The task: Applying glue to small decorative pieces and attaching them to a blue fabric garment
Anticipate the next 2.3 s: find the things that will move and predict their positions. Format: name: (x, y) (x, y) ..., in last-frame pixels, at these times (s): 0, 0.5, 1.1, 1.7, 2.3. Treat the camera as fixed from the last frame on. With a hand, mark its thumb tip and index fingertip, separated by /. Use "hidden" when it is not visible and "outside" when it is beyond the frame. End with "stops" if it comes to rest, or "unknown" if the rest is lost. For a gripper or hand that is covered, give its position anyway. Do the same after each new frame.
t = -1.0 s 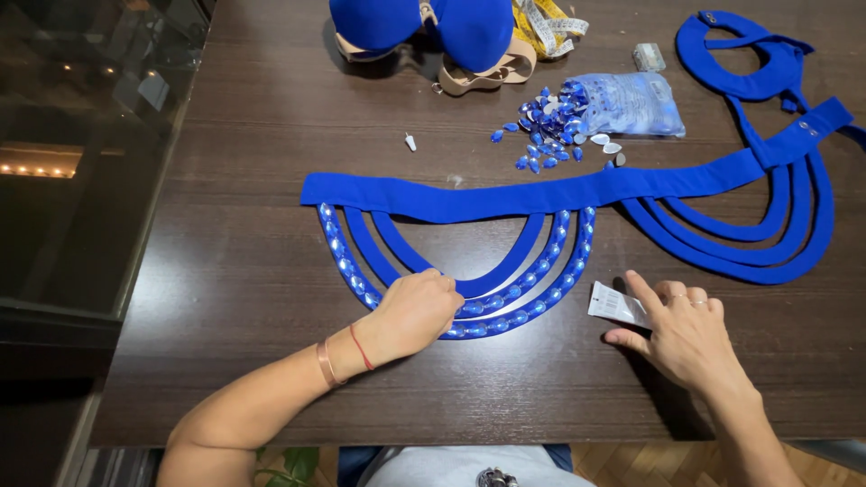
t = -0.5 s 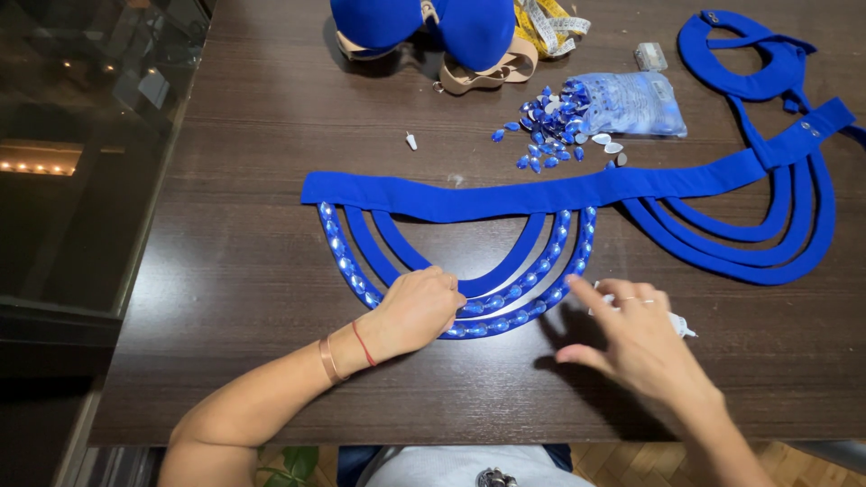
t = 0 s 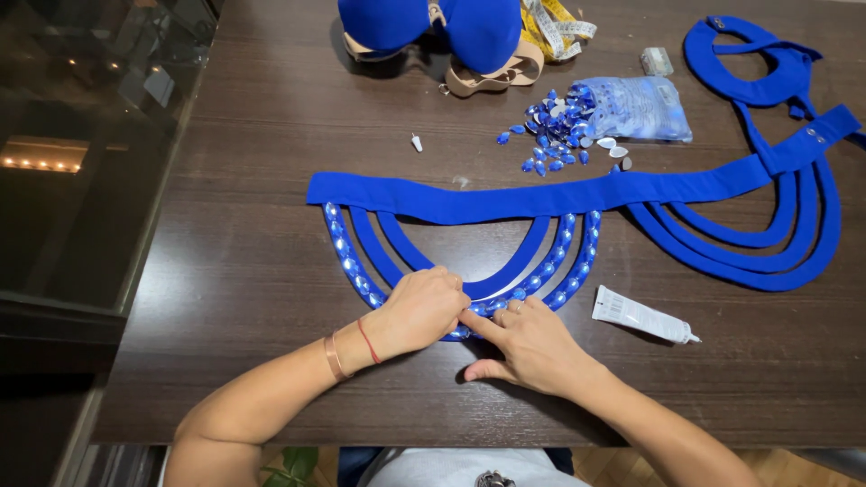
left hand: (457, 312)/(448, 319) (438, 297)/(444, 291) (451, 316)/(452, 305) (457, 315)/(457, 298) (508, 153)/(496, 141)
right hand: (465, 382)/(459, 314) (478, 364)/(476, 296) (513, 306)/(511, 288) (525, 307)/(521, 285) (593, 311)/(599, 259)

